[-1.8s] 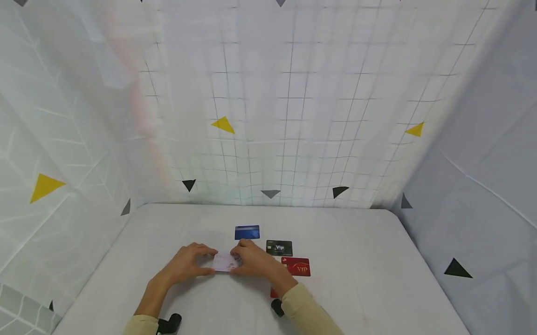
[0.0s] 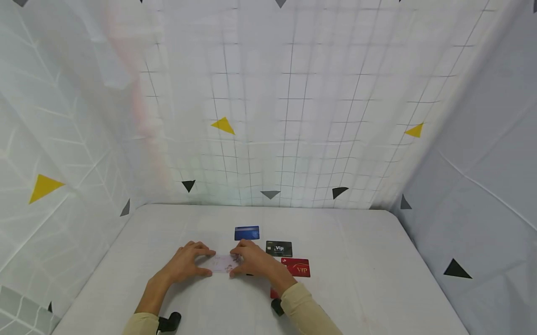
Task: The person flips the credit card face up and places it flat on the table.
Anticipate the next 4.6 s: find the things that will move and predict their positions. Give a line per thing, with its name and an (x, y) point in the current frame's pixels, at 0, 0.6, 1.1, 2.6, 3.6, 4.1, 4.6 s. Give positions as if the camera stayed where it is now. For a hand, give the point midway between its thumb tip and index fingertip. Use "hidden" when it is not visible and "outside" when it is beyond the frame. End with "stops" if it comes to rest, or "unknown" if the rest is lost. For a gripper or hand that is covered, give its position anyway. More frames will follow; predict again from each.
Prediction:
blue credit card: (247, 233) (247, 233) (247, 233) (251, 236) (281, 253) (287, 259) (288, 259)
left hand: (220, 264) (233, 244) (243, 235) (247, 235) (276, 256) (280, 261) (281, 259)
right hand: (235, 265) (248, 244) (263, 233) (265, 236) (297, 253) (303, 261) (304, 261)

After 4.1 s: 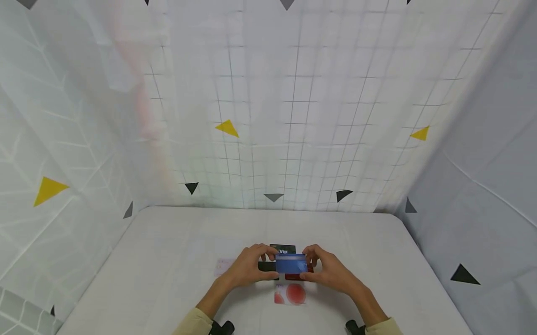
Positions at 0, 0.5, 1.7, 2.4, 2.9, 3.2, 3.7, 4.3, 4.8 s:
blue credit card: (291, 263) (293, 263) (290, 261) (289, 259) (283, 256) (279, 265) (275, 268) stops
left hand: (284, 265) (285, 263) (290, 270) (293, 269) (293, 266) (292, 264) (290, 264) (289, 264) (273, 267)
right hand: (307, 265) (308, 265) (299, 255) (293, 255) (291, 257) (290, 260) (291, 261) (291, 263) (288, 259)

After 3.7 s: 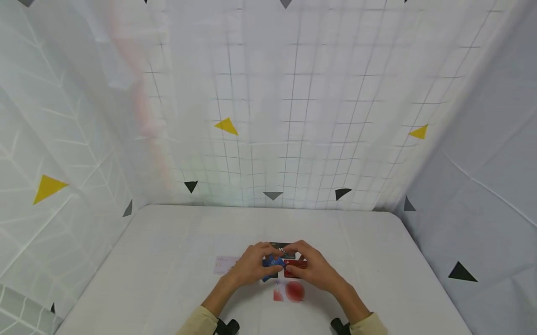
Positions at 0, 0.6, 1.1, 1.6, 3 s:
left hand: (289, 262) (288, 261) (272, 265) stops

